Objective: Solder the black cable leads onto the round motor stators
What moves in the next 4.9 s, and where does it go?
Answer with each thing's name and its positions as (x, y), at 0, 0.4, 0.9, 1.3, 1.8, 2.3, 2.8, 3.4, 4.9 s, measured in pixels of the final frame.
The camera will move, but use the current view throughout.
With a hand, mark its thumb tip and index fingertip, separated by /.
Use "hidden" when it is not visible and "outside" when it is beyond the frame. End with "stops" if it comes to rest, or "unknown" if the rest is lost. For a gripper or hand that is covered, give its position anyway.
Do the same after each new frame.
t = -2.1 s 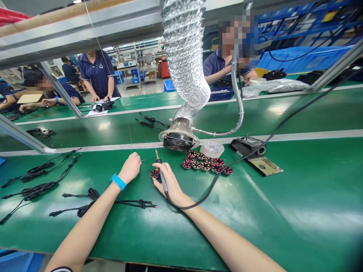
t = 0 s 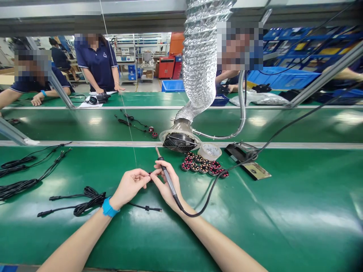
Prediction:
grey soldering iron: (168, 178) (167, 178) (166, 179) (160, 185) (163, 182) (161, 185) (162, 182) (172, 177) (176, 180)
thin solder wire: (130, 127) (130, 127) (129, 128) (130, 128) (132, 127) (123, 127) (123, 127) (118, 126) (118, 126)
right hand: (153, 174)/(156, 163) (152, 174)/(156, 164) (152, 176)/(155, 166) (147, 185)/(147, 171) (152, 179)/(150, 169) (153, 180)/(149, 171) (154, 179)/(150, 170) (161, 170)/(157, 165) (162, 175)/(156, 177)

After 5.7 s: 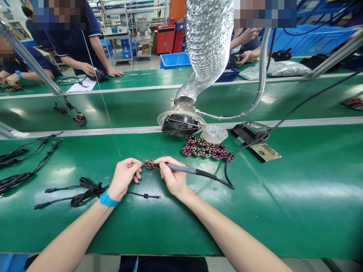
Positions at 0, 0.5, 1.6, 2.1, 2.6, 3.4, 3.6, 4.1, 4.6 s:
grey soldering iron: (177, 168) (173, 166) (155, 166) (168, 165) (181, 170) (172, 169) (163, 166) (157, 164) (163, 164)
right hand: (161, 162)/(154, 164) (159, 160)/(153, 162) (148, 163)/(141, 155) (157, 157)/(152, 150) (163, 163)/(157, 168) (159, 161)/(153, 159) (153, 162)/(148, 155) (149, 164)/(141, 154) (153, 160)/(147, 151)

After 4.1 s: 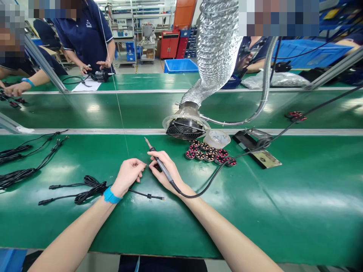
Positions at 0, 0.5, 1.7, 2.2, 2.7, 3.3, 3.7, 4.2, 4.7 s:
grey soldering iron: (162, 165) (169, 166) (183, 171) (188, 169) (188, 169) (170, 167) (161, 169) stops
left hand: (145, 165)/(144, 169) (147, 167)/(147, 170) (149, 165)/(146, 171) (149, 165)/(147, 171) (149, 165)/(147, 171) (150, 166)/(148, 171) (150, 165)/(148, 170) (153, 168)/(149, 171) (150, 167)/(149, 172)
right hand: (153, 165)/(147, 155) (159, 161)/(153, 152) (166, 164)/(161, 169) (170, 162)/(164, 166) (171, 162)/(165, 165) (160, 162)/(156, 154) (154, 166)/(147, 156) (157, 166)/(150, 157) (159, 170)/(150, 158)

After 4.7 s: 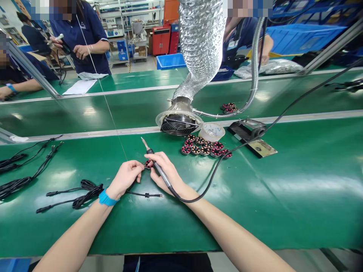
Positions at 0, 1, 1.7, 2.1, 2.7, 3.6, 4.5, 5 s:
grey soldering iron: (158, 168) (161, 167) (161, 168) (186, 170) (178, 173) (181, 168) (159, 165) (159, 164)
bundled black cable: (89, 193) (92, 193) (93, 192) (92, 191) (92, 190) (91, 191) (89, 192) (83, 203)
thin solder wire: (111, 112) (110, 112) (111, 112) (112, 114) (112, 115) (113, 115) (111, 111) (108, 103)
right hand: (155, 169)/(144, 157) (154, 169)/(149, 153) (152, 169)/(149, 152) (166, 162)/(160, 165) (162, 166)/(156, 171) (165, 159)/(159, 160) (153, 170)/(147, 151) (151, 166)/(148, 152)

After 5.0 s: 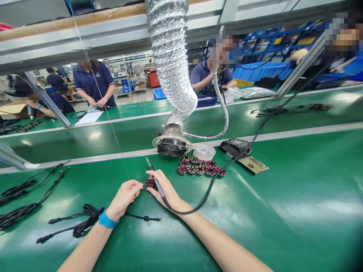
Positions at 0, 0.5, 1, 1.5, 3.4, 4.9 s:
grey soldering iron: (158, 185) (158, 186) (156, 187) (156, 189) (179, 184) (175, 186)
round red motor stator: (150, 183) (150, 184) (149, 186) (149, 186) (140, 170) (140, 170)
round red motor stator: hidden hidden hidden hidden (129, 141) (115, 169)
left hand: (146, 183)/(141, 190) (145, 185)/(141, 189) (148, 187)/(145, 190) (147, 187)/(147, 190) (122, 143)/(117, 138) (120, 167)/(118, 165)
right hand: (150, 188)/(146, 174) (150, 189)/(147, 174) (149, 190)/(145, 176) (149, 189)/(141, 178) (171, 178)/(167, 168) (167, 177)/(165, 167)

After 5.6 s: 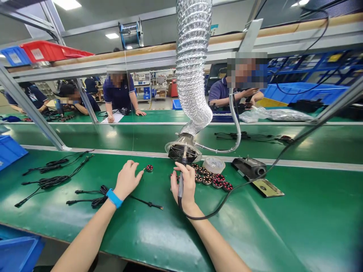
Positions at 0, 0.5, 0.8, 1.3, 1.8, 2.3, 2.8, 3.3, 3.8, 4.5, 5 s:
grey soldering iron: (181, 181) (168, 187) (169, 189) (173, 192) (170, 193) (169, 191) (167, 191) (167, 193) (167, 193) (170, 192) (170, 192)
thin solder wire: (133, 132) (134, 133) (131, 128) (134, 135) (137, 137) (141, 136) (147, 135) (149, 138) (139, 137) (134, 140) (135, 139)
round red motor stator: hidden hidden hidden (168, 189) (162, 190) (161, 191) (159, 192) (161, 192) stops
left hand: (143, 172)/(141, 168) (132, 173)/(134, 176) (136, 170)/(138, 173) (148, 181)/(152, 181) (157, 186)/(160, 187) (159, 190)/(160, 191) (160, 188)/(162, 191) (158, 184)/(157, 188) (158, 181)/(157, 186) (157, 189)/(155, 194) (157, 187)/(154, 190)
right hand: (177, 172)/(175, 163) (167, 183)/(162, 176) (170, 188)/(162, 180) (166, 191)/(163, 180) (162, 196)/(161, 180) (160, 195)/(160, 179) (160, 197)/(157, 180) (163, 199)/(158, 178) (160, 196)/(159, 179) stops

